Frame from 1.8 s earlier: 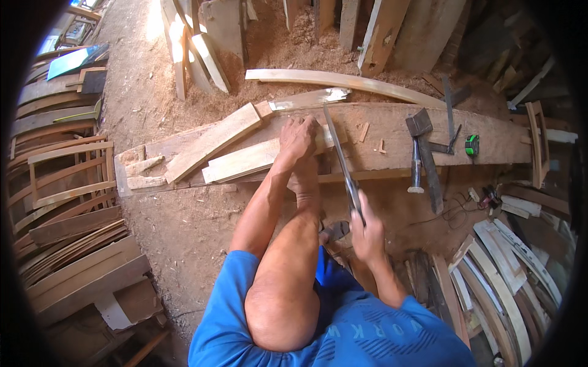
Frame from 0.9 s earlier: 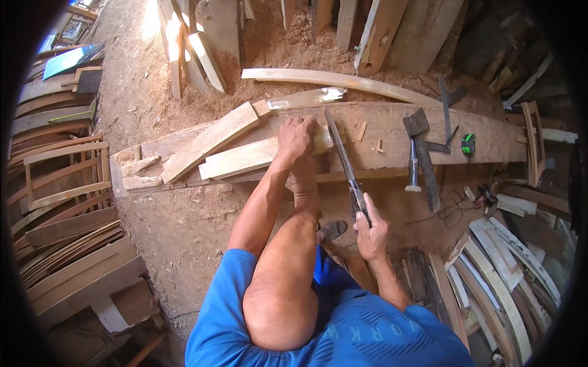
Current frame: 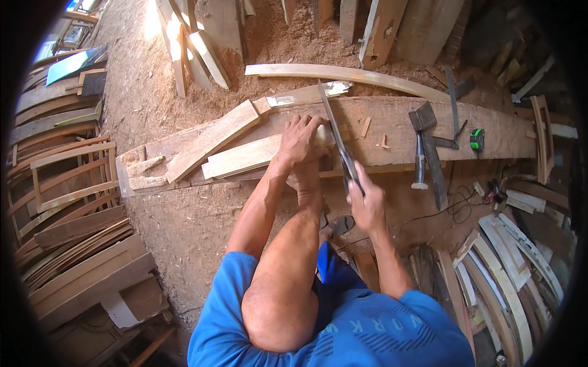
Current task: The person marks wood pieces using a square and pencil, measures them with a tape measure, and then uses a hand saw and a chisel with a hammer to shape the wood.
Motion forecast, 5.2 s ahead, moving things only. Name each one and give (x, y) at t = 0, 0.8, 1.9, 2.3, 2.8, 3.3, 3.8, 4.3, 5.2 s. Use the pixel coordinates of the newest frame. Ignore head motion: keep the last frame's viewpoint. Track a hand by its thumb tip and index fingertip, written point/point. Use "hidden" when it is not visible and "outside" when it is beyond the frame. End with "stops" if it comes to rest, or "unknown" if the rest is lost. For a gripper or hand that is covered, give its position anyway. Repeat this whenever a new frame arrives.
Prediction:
hand saw with dark handle: (339, 142) (337, 133) (340, 156) (338, 156) (337, 135) (335, 157) (331, 169) (322, 138) (331, 137)
left hand: (321, 151)/(322, 123) (321, 148)/(322, 120) (320, 149)/(319, 121) (321, 149)/(320, 120) (323, 147)/(321, 120) (318, 147)/(315, 120) (313, 150)/(309, 121) (311, 148)/(309, 120) (317, 146)/(315, 119)
right hand: (353, 187)/(355, 166) (350, 185)/(355, 164) (351, 196)/(355, 175) (351, 198)/(356, 175) (351, 185)/(356, 163) (348, 204)/(353, 182) (350, 212)/(357, 188) (344, 191)/(348, 170) (346, 182)/(351, 159)

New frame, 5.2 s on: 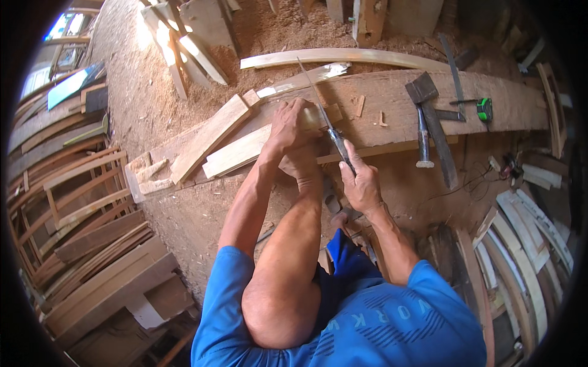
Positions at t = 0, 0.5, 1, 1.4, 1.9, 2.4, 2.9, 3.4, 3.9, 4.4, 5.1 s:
hand saw with dark handle: (326, 121) (316, 133) (334, 148) (327, 131) (334, 110) (342, 118) (354, 92) stops
hatchet-shaped hammer with dark handle: (432, 119) (432, 119) (432, 119) (432, 119) (432, 119) (432, 119) (432, 119) (432, 119) (419, 125) (381, 136) (493, 157)
chisel with mushroomed handle end: (423, 136) (423, 136) (423, 136) (423, 136) (423, 136) (423, 136) (423, 136) (423, 136) (408, 141) (390, 155) (307, 68)
left hand: (314, 132)/(308, 105) (296, 119)/(302, 99) (311, 135)/(304, 107) (309, 134)/(302, 108) (313, 134)/(302, 109) (302, 126)/(291, 106) (305, 127)/(299, 102) (297, 124)/(286, 95) (308, 143)/(313, 120) (382, 168)/(397, 148) (334, 65)/(321, 65)
right hand: (344, 167)/(348, 142) (347, 179)/(349, 155) (348, 193)/(353, 168) (342, 185)/(348, 159) (348, 162)/(354, 138) (366, 180)/(372, 154) (345, 160)/(350, 131) (409, 125)/(432, 113) (404, 122)/(414, 121) (388, 128)/(373, 121) (459, 157)/(468, 122)

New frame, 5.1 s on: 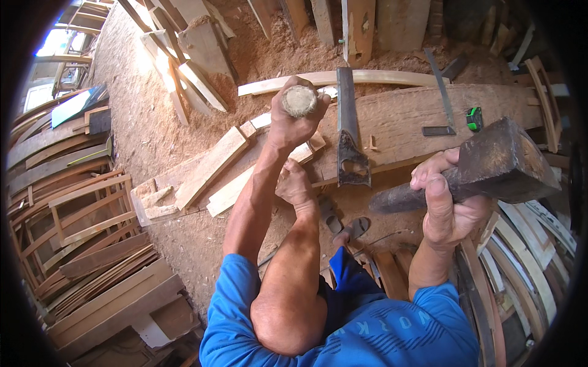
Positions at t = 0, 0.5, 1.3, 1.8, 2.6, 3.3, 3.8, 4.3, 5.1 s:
hatchet-shaped hammer with dark handle: (469, 179) (510, 173) (378, 147) (502, 173) (481, 176) (369, 139) (470, 171) (383, 151) (395, 149)
chisel with mushroomed handle end: (300, 103) (300, 112) (291, 115) (301, 120) (299, 116) (308, 145) (299, 122) (308, 125) (306, 130)
left hand: (326, 96)/(315, 96) (325, 102)/(316, 104) (313, 102)/(301, 97) (321, 105)/(314, 105) (322, 101)/(315, 102) (332, 131)/(333, 113) (322, 106)/(317, 108) (333, 117)/(323, 105) (327, 117)/(322, 109)
right hand: (435, 182)/(445, 147) (463, 148)/(454, 135) (358, 156)/(354, 141) (438, 141)/(444, 125) (424, 160)/(426, 144) (359, 146)/(358, 138) (419, 158)/(419, 140) (363, 156)/(363, 139) (369, 147)/(364, 130)

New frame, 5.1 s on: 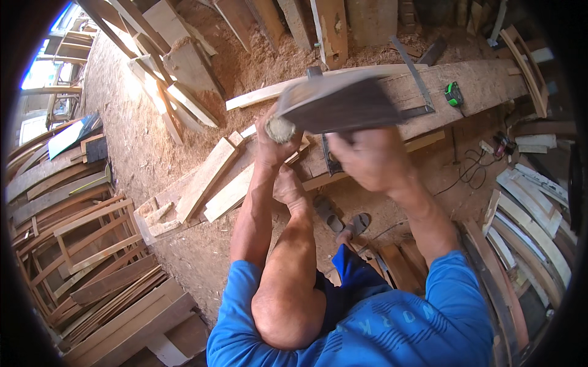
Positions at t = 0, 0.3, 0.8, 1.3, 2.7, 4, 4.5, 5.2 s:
hatchet-shaped hammer with dark handle: (349, 127) (344, 159) (353, 164) (357, 175) (338, 160) (340, 44) (328, 61) (309, 125)
chisel with mushroomed handle end: (280, 129) (255, 140) (343, 171) (345, 190) (278, 129) (269, 118) (270, 127) (248, 106)
pale wood board with tenon: (252, 181) (252, 181) (254, 175) (253, 180) (236, 184) stops
left hand: (302, 117)/(297, 110) (285, 116)/(270, 107) (266, 177)/(252, 147) (266, 188)/(261, 169) (302, 125)/(292, 106) (288, 115)/(284, 106) (288, 124)/(284, 109) (271, 96)/(265, 92)
right hand: (337, 135)/(331, 120) (323, 162)/(325, 160) (343, 159)/(337, 152) (346, 182)/(342, 178) (325, 136)/(316, 136) (273, 77)/(269, 63) (269, 106)/(270, 96) (298, 143)/(294, 128)

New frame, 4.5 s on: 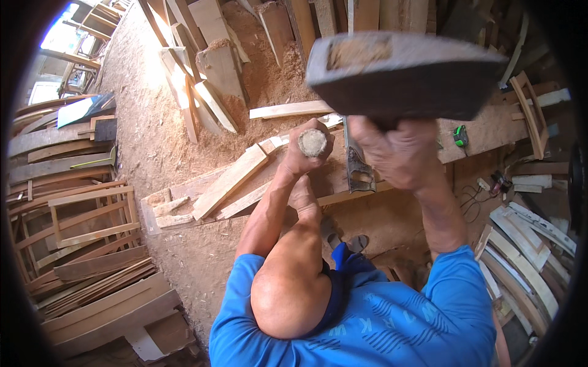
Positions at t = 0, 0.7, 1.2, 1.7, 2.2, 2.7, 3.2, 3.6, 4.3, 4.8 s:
hatchet-shaped hammer with dark handle: (395, 108) (360, 148) (415, 140) (401, 133) (365, 144) (373, 150) (441, 142) (374, 146) (379, 180) (413, 174)
chisel with mushroomed handle end: (312, 143) (298, 120) (305, 119) (307, 125) (309, 150) (306, 126) (318, 130) (317, 151) (375, 197) (369, 120)
left hand: (329, 143)/(328, 130) (319, 116)/(314, 112) (325, 113)/(322, 113) (326, 122)/(322, 120) (329, 141)/(330, 128) (327, 117)/(318, 112) (335, 130)/(333, 126) (332, 153)/(335, 139) (376, 199)/(385, 193) (383, 127)/(374, 119)
right hand: (348, 130)/(345, 122) (350, 162)/(346, 149) (389, 149)/(385, 136) (379, 135)/(376, 122) (361, 150)/(359, 144) (365, 159)/(363, 149) (404, 144)/(404, 126) (357, 153)/(358, 148) (382, 159)/(372, 165) (410, 163)/(402, 165)

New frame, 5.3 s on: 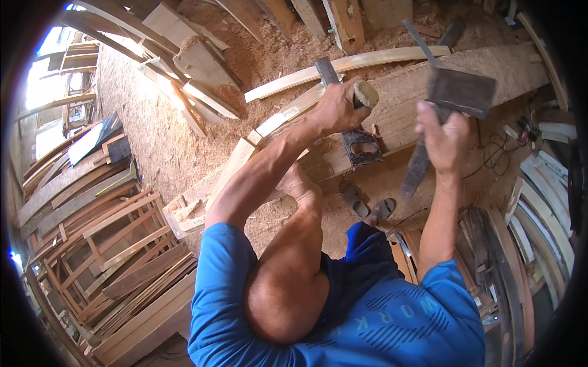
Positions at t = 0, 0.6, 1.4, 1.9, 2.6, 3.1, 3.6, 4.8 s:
hand saw with dark handle: (356, 138) (356, 138) (356, 138) (356, 138) (356, 138) (356, 138) (356, 138) (318, 127)
hatchet-shaped hammer with dark handle: (439, 124) (422, 111) (399, 131) (393, 133) stops
chisel with mushroomed handle end: (358, 99) (362, 105) (261, 164) (351, 136) (425, 100) (419, 113) (420, 108) (409, 120)
pale wood board with tenon: (255, 188) (255, 188) (255, 188) (255, 188) (283, 168) (284, 170) (275, 174) (275, 174)
left hand: (366, 106)/(363, 90) (371, 114)/(370, 96) (306, 162)/(307, 158) (366, 192)/(383, 179) (281, 179)/(270, 164) (284, 182)/(271, 159) (319, 161)/(319, 148) (316, 148)/(301, 122)
right hand: (418, 106)/(417, 115) (398, 108)/(402, 106) (383, 125)/(392, 120) (360, 142)/(348, 135) (426, 111)/(432, 95) (355, 166)/(357, 139) (420, 122)/(430, 106) (358, 151)/(357, 128)

